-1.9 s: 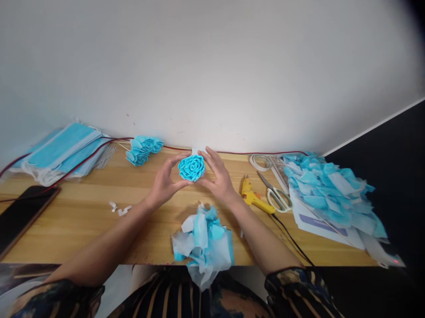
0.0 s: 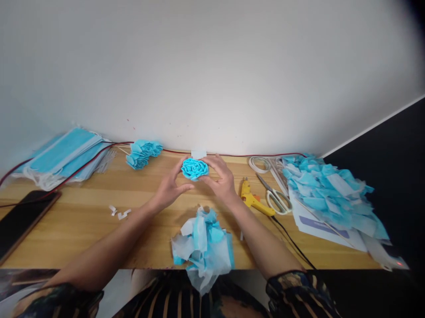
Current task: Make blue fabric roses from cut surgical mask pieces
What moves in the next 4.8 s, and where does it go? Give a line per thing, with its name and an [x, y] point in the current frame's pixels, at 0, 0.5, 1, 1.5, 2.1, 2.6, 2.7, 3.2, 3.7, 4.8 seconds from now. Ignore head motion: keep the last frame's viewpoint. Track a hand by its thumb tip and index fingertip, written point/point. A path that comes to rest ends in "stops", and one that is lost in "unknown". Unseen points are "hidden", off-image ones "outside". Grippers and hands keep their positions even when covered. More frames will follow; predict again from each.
blue fabric rose on a wooden stick: [195, 169] [192, 174] [184, 166] [188, 174] [239, 124] [244, 144] [234, 148] [218, 150] [198, 159] [204, 178]
small pale rectangular mask piece: [199, 154] [199, 154] [199, 154] [199, 154] [199, 154] [188, 159] [182, 162] [181, 163] hidden [180, 169]
left hand: [195, 186]/[188, 156] [190, 179]/[189, 163] [184, 173]/[181, 152] [193, 197]/[179, 149] [197, 167]/[200, 163] [189, 174]/[190, 168] [184, 176]/[186, 170] [183, 177]/[184, 167] [202, 176]/[194, 149] [202, 185]/[203, 167]
right hand: [197, 177]/[198, 160] [194, 181]/[192, 160] [198, 174]/[190, 173] [198, 177]/[194, 180] [236, 149]/[233, 144] [245, 157]/[242, 159] [240, 158]/[237, 160] [224, 161]/[223, 162] [205, 171]/[203, 172] [200, 189]/[203, 165]

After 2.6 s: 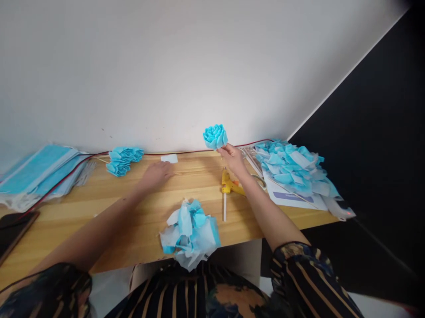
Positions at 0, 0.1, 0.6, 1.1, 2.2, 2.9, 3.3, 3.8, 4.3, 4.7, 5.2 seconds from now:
blue fabric rose on a wooden stick: [215, 137] [208, 142] [193, 146] [175, 156] [182, 172] [178, 166] [180, 167] [182, 168] [182, 171] [179, 168] [178, 169]
small pale rectangular mask piece: [169, 159] [164, 163] [162, 163] hidden [152, 164] stops
left hand: [172, 173]/[174, 168] [168, 176]/[169, 170] [166, 177]/[167, 167] [179, 169]/[170, 147] [182, 179]/[181, 163] [180, 177]/[176, 161] [180, 176]/[174, 154] [184, 182]/[180, 160] [181, 178]/[179, 165] [178, 175]/[176, 162] [180, 189]/[160, 148]
right hand: [218, 149]/[216, 151] [214, 150]/[213, 153] [200, 154]/[200, 156] [184, 166]/[183, 167] [179, 182]/[179, 159] [190, 180]/[184, 152] [186, 179]/[183, 158] [185, 180]/[184, 156] [183, 180]/[180, 161] [197, 163]/[188, 157] [188, 171]/[183, 173]

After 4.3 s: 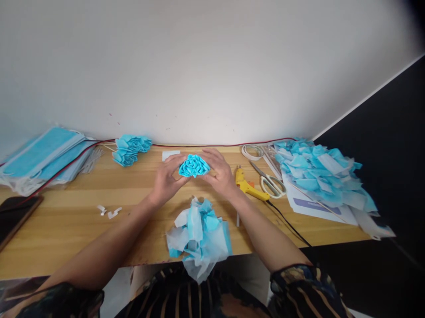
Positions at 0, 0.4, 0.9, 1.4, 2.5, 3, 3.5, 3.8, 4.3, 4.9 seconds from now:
blue fabric rose on a wooden stick: [194, 166] [191, 163] [190, 163] [188, 161] [193, 170] [186, 173] [181, 168] [190, 156] [181, 160] [186, 161]
left hand: [193, 173]/[192, 158] [189, 171]/[188, 155] [192, 187]/[172, 138] [189, 184]/[169, 139] [194, 204]/[179, 142] [199, 196]/[170, 138] [191, 182]/[165, 134] [186, 187]/[160, 131] [189, 176]/[163, 133] [189, 181]/[165, 132]
right hand: [195, 176]/[192, 155] [212, 158]/[202, 150] [201, 166]/[195, 168] [201, 165]/[196, 169] [200, 169]/[196, 175] [193, 175]/[192, 183] [193, 173]/[188, 178] [197, 168]/[194, 172] [193, 171]/[192, 174] [196, 169]/[194, 172]

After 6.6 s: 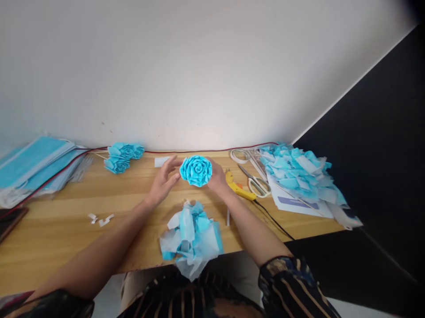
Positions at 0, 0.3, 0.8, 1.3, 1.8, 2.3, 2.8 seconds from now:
blue fabric rose on a wooden stick: [196, 170] [207, 142] [191, 146] [186, 150] [189, 147] [211, 129] [207, 125]
left hand: [180, 174]/[177, 154] [175, 169]/[178, 165] [177, 174]/[183, 174] stops
right hand: [198, 167]/[194, 164] [207, 153]/[205, 155] [205, 147]/[201, 148] [199, 149]/[196, 150] [194, 152]/[194, 156] [204, 138]/[200, 139] [203, 138]/[200, 138]

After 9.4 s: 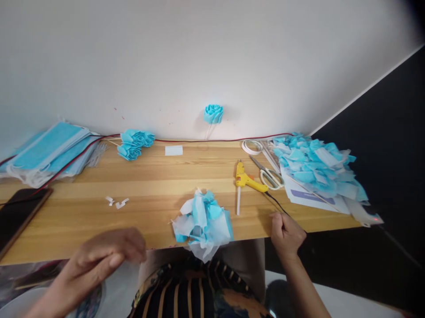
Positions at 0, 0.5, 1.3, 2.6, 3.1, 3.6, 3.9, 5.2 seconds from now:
right hand: [276, 213]/[271, 220] [285, 196]/[274, 199] [218, 112]/[216, 111] [230, 101]/[224, 103] [250, 191]/[244, 203] [267, 234]/[249, 227] [260, 229]/[246, 219] [261, 228]/[245, 220]

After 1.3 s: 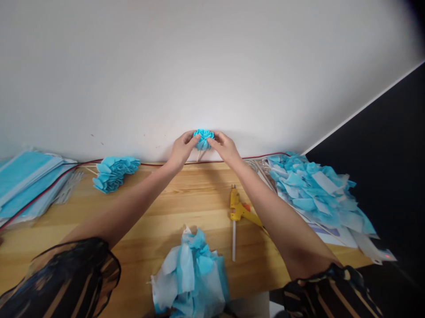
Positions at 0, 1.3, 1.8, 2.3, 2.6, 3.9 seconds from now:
left hand: [200, 134]/[201, 132] [195, 153]/[197, 151] [202, 151]/[198, 156] [201, 151]/[197, 156] [201, 153]/[198, 156] [198, 152]/[197, 153]
right hand: [207, 138]/[206, 134] [220, 128]/[213, 127] [244, 240]/[238, 254] [267, 286]/[246, 269] [259, 277]/[242, 257] [260, 277]/[241, 260]

